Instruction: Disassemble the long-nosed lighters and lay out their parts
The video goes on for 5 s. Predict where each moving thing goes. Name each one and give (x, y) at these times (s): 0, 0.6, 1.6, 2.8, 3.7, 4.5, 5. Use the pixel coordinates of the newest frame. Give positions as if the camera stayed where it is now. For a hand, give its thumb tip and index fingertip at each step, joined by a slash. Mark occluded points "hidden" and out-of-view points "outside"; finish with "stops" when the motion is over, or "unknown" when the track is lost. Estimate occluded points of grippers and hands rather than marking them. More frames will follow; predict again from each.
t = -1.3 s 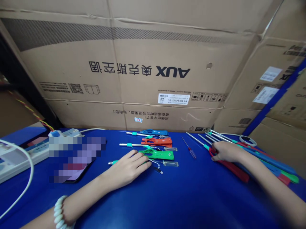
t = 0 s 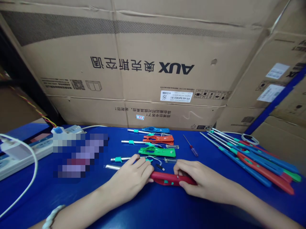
red long-nosed lighter (main body shell): (171, 179) (170, 180) (172, 165) (160, 185) stops
small red-handled screwdriver: (192, 148) (192, 148) (192, 148) (202, 136) (183, 171) (184, 166) (185, 165)
left hand: (155, 176)/(150, 175) (149, 167)/(147, 167) (137, 154)/(133, 152) (152, 192)/(160, 192) (152, 190)/(161, 191) stops
right hand: (183, 182)/(179, 181) (173, 188)/(161, 180) (179, 172)/(167, 159) (200, 134)/(201, 135) (183, 168)/(176, 163) (188, 156)/(179, 159) (189, 152)/(184, 162)

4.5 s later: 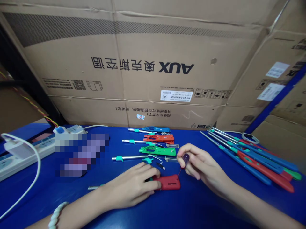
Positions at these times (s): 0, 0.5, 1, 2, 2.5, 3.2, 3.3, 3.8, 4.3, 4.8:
right hand: (188, 154)/(179, 157) (189, 150)/(184, 160) (190, 161)/(188, 163) (189, 158)/(184, 166) (189, 157)/(184, 166) (191, 148)/(185, 163) (195, 145)/(186, 158) (191, 150)/(188, 167) (189, 153)/(182, 161) (189, 154)/(182, 159)

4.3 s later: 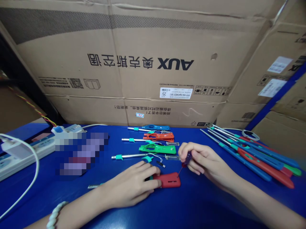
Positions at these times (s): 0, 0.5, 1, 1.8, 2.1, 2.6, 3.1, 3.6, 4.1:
small red-handled screwdriver: (184, 163) (184, 163) (184, 162) hidden hidden (199, 151) stops
right hand: (190, 151)/(182, 159) (189, 152)/(182, 157) (189, 149)/(181, 156) (181, 158)/(178, 159) (195, 156)/(189, 156) (179, 177)/(180, 182) (182, 176)/(178, 179) (180, 175)/(178, 180) (187, 158)/(182, 160)

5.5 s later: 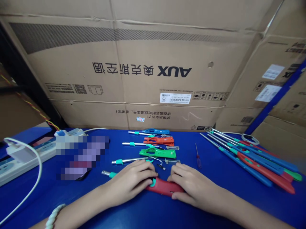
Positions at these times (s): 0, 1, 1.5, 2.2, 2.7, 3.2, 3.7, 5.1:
red long-nosed lighter (main body shell): (164, 188) (163, 194) (164, 196) (163, 198) (164, 205) (163, 201) (163, 194) (162, 193)
red lighter cover half: hidden hidden hidden hidden (160, 186) (159, 180) (160, 175) (160, 175)
teal plastic trigger: hidden hidden hidden hidden (154, 200) (154, 200) (155, 193) outside
metal nozzle tube with teal collar and wires: hidden hidden hidden hidden (131, 198) (131, 198) (98, 193) (114, 187)
clear lighter fuel tank: hidden hidden hidden hidden (175, 199) (169, 193) (168, 187) (168, 187)
left hand: (151, 180)/(161, 179) (149, 206)/(149, 210) (148, 209)/(150, 211) (149, 218)/(147, 207) (154, 181)/(151, 185) (149, 177)/(151, 176) (150, 187)/(151, 191) (153, 190)/(155, 194)
right hand: (172, 197)/(170, 186) (170, 204)/(169, 192) (171, 207)/(170, 194) (170, 208)/(170, 195) (170, 182)/(171, 184) (173, 197)/(173, 196) (171, 188)/(174, 188) (171, 184)/(172, 187)

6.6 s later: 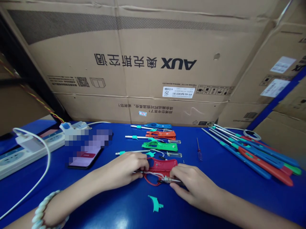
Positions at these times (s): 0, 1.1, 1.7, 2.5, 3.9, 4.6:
red lighter cover half: (162, 165) (162, 165) (162, 165) (162, 165) (170, 166) (166, 167)
metal nozzle tube with teal collar and wires: (136, 171) (118, 180) (116, 179) (118, 178) (130, 185) (130, 185)
clear lighter fuel tank: (172, 181) (171, 183) (187, 151) (170, 179) (189, 147) (188, 160)
left hand: (141, 174)/(146, 175) (158, 183)/(157, 183) (157, 183)/(155, 189) (163, 177)/(160, 192) (166, 164)/(167, 167) (159, 163)/(158, 168)
right hand: (174, 183)/(174, 184) (171, 186)/(172, 187) (183, 153)/(184, 155) (170, 180)/(169, 179) (189, 150)/(187, 150) (190, 159)/(189, 165)

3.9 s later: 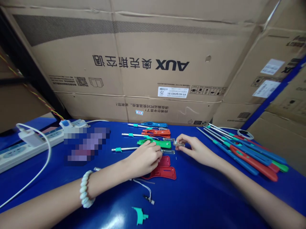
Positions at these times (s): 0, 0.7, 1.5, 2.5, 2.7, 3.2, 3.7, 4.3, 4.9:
red long-nosed lighter (main body shell): (160, 173) (160, 173) (160, 173) (156, 172) (157, 170) (158, 163) (160, 164) (160, 161) (154, 159)
red lighter cover half: (162, 162) (157, 162) (155, 161) (154, 160) (154, 158) (158, 156) (160, 160) (160, 158) (154, 156)
clear lighter fuel tank: (180, 144) (179, 157) (170, 164) (171, 182) (170, 181) (176, 169) (179, 163) (172, 167) (173, 163)
left hand: (158, 159)/(158, 162) (151, 158)/(150, 162) (146, 157)/(147, 161) (146, 163)/(146, 163) (146, 161)/(145, 161) (150, 160)/(149, 159) (152, 166)/(152, 163) (153, 162)/(152, 161) (133, 178)/(135, 173)
right hand: (179, 147)/(178, 146) (181, 156)/(180, 161) (169, 159)/(169, 163) (164, 176)/(168, 179) (165, 173)/(168, 176) (162, 164)/(172, 165) (168, 158)/(174, 160) (166, 163)/(168, 164) (175, 166)/(176, 168)

